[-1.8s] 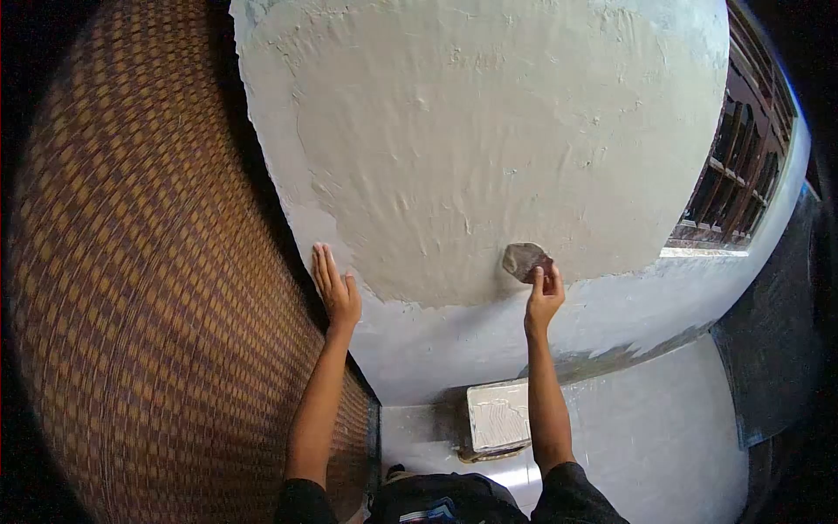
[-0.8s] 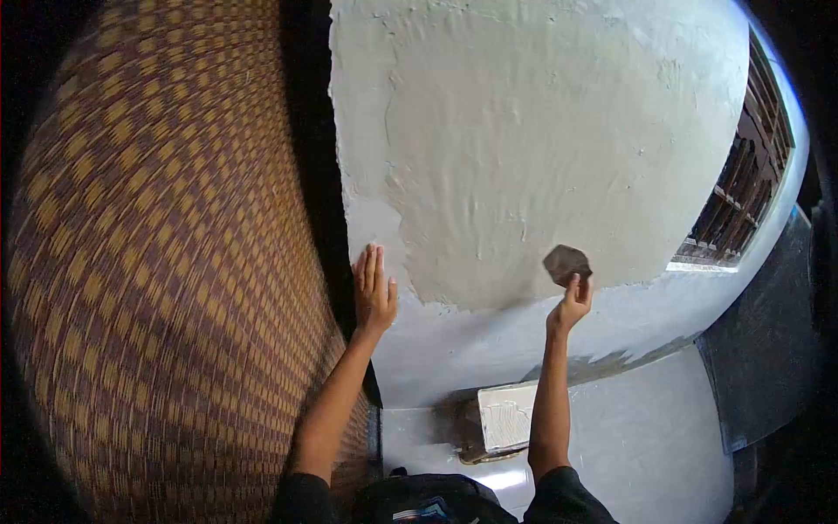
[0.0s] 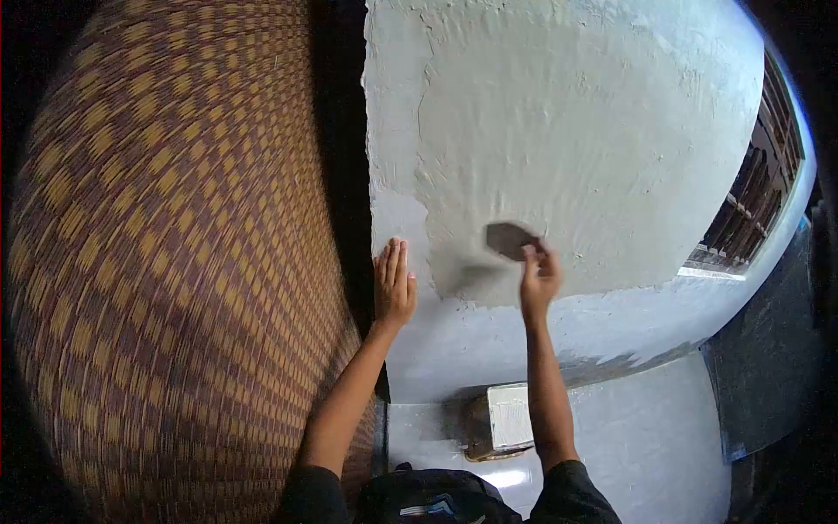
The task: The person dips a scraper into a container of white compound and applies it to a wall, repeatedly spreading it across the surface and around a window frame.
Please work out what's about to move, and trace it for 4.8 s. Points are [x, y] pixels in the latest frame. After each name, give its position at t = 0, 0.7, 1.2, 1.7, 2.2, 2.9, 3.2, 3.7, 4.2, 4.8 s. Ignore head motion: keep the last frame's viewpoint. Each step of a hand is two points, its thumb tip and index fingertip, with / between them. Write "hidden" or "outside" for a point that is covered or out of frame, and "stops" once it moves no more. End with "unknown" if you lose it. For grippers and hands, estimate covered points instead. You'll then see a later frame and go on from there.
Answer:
small red plastic scraper: [513, 241] [493, 273] [567, 273] [559, 267] [465, 279] [481, 245] [491, 240] [499, 242] [499, 237] [537, 215]
right hand: [527, 248]/[531, 240] [505, 279]/[510, 271] [574, 284]/[581, 279] [566, 277]/[573, 273] [480, 285]/[484, 277] [501, 254]/[498, 236] [509, 246]/[515, 236] [516, 248]/[523, 238] [518, 243]/[525, 235] [552, 223]/[558, 216]

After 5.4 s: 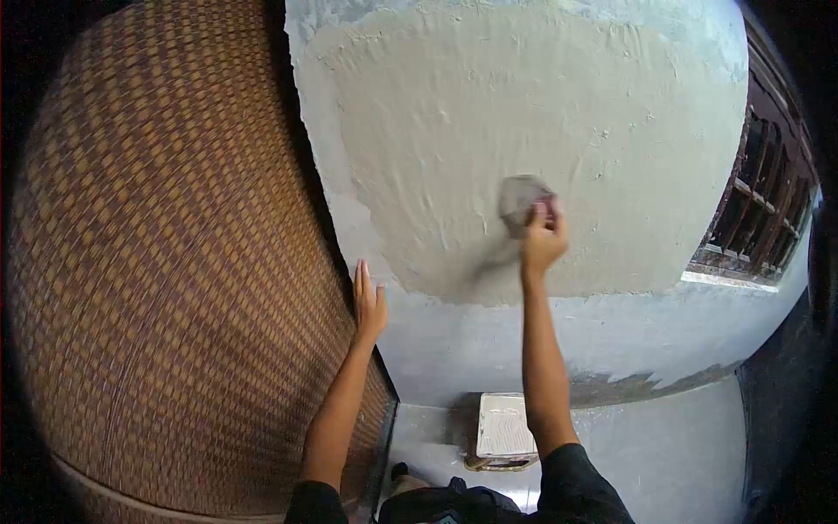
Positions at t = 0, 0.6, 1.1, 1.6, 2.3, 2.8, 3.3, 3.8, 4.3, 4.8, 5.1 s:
small red plastic scraper: [525, 203] [538, 285] [542, 376] [546, 426] [529, 449] [525, 448] [525, 445] [536, 439] [551, 400] [542, 338] [504, 316]
left hand: [380, 283]/[363, 259] [426, 320]/[417, 297] [479, 380]/[471, 366] [488, 444]/[480, 434] [486, 460]/[474, 453] [484, 464]/[473, 456] [477, 467]/[466, 461] [472, 461]/[461, 455] [462, 422]/[451, 413] [423, 369]/[412, 356] [394, 336]/[381, 319]
right hand: [539, 206]/[547, 199] [548, 290]/[552, 284] [551, 376]/[550, 372] [551, 425]/[550, 421] [536, 449]/[530, 447] [534, 446]/[528, 445] [530, 442]/[523, 440] [538, 434]/[533, 432] [556, 397]/[549, 395] [554, 344]/[556, 332] [514, 327]/[516, 318]

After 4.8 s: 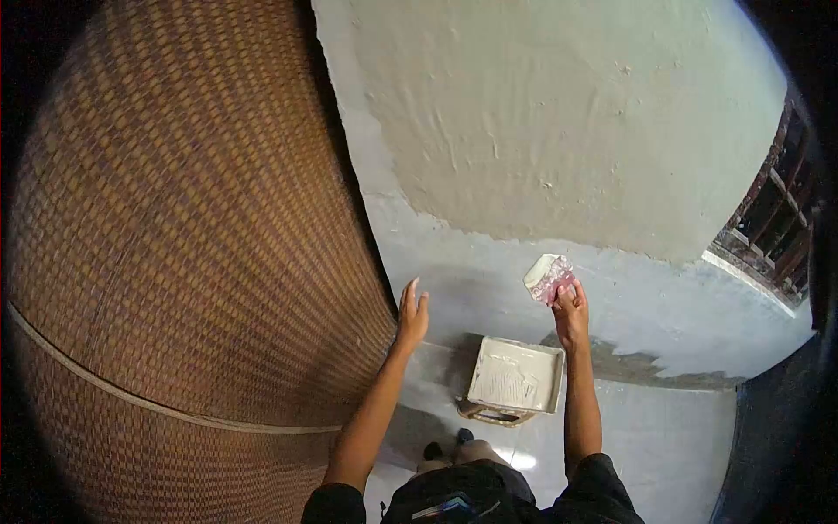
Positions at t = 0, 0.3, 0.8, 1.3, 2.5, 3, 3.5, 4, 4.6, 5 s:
small red plastic scraper: [549, 279] [511, 247] [421, 222] [383, 147] [395, 146] [390, 180] [400, 112] [394, 134] [448, 118] [379, 139]
left hand: [424, 293]/[416, 278] [398, 253]/[388, 236] [364, 192]/[352, 170] [349, 155]/[343, 133] unknown
right hand: [559, 288]/[564, 276] [520, 259]/[523, 251] [430, 234]/[428, 226] [382, 165]/[388, 160] [395, 169]/[392, 155] [393, 201]/[386, 184] [417, 120]/[414, 104] [408, 140]/[409, 129] [454, 123]/[464, 122] [399, 151]/[392, 132]

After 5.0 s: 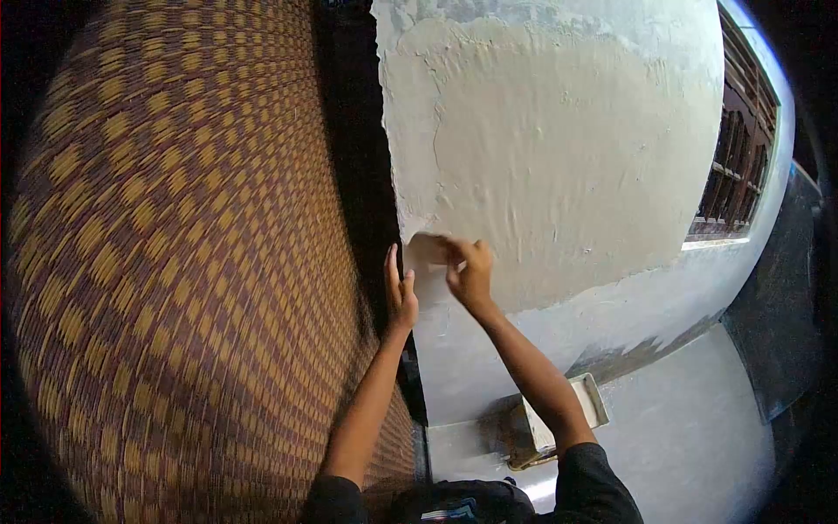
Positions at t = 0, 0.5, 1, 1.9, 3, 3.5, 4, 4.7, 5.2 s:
small red plastic scraper: [433, 249] [458, 239] [506, 225] [531, 214] [439, 262] [435, 267] [447, 259] [547, 193] [577, 206]
left hand: [408, 270]/[394, 245] [410, 271]/[396, 245] [404, 273]/[389, 247] [406, 269]/[388, 242] [417, 272]/[397, 247] [415, 279]/[395, 254] [416, 283]/[398, 262] [411, 283]/[391, 261] [421, 290]/[392, 267]
right hand: [458, 257]/[451, 239] [479, 239]/[485, 230] [512, 231]/[518, 226] [544, 220]/[546, 214] [452, 267]/[455, 255] [450, 275]/[452, 263] [461, 265]/[464, 252] [548, 199]/[549, 196] [588, 213]/[590, 210]

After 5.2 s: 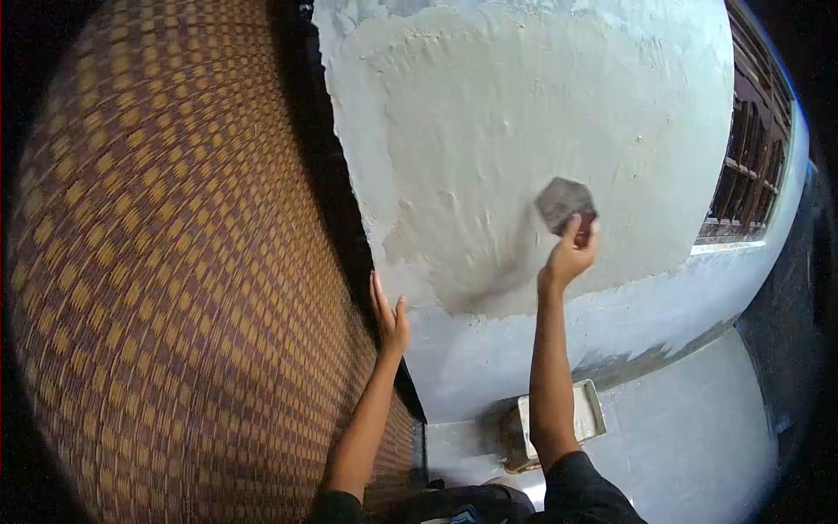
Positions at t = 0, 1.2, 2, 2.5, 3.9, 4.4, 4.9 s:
small red plastic scraper: [566, 208] [569, 367] [550, 404] [548, 444] [568, 433] [576, 393] [530, 345]
left hand: [402, 294]/[374, 271] [513, 388]/[503, 375] [534, 456]/[523, 451] [530, 456]/[516, 454] [525, 455]/[513, 452] unknown
right hand: [577, 216]/[581, 213] [577, 365]/[574, 361] [557, 408]/[553, 405] [559, 448]/[549, 446] [569, 426]/[563, 427] [585, 389]/[574, 387] [544, 355]/[536, 348]

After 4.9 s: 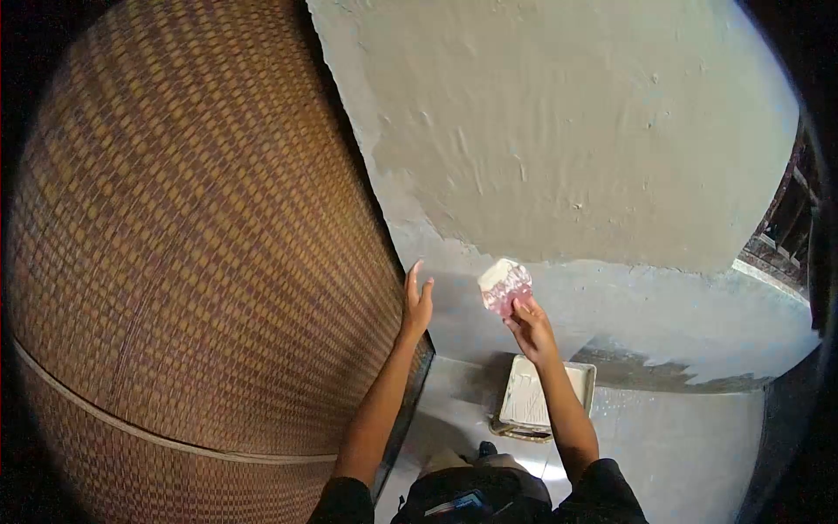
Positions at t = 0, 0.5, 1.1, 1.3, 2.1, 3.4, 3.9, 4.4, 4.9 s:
small red plastic scraper: [505, 287] [425, 204] [414, 188] [415, 188] [427, 206] [481, 172] [494, 177] [425, 179] [434, 181]
left hand: [427, 280]/[420, 262] [379, 209]/[373, 191] [381, 200]/[379, 181] unknown
right hand: [516, 303]/[512, 293] [421, 225]/[421, 222] [408, 212]/[409, 192] [410, 209]/[411, 190] [428, 230]/[424, 215] [485, 183]/[492, 181] [489, 184]/[497, 182] [444, 185]/[448, 178] [454, 184]/[462, 180]

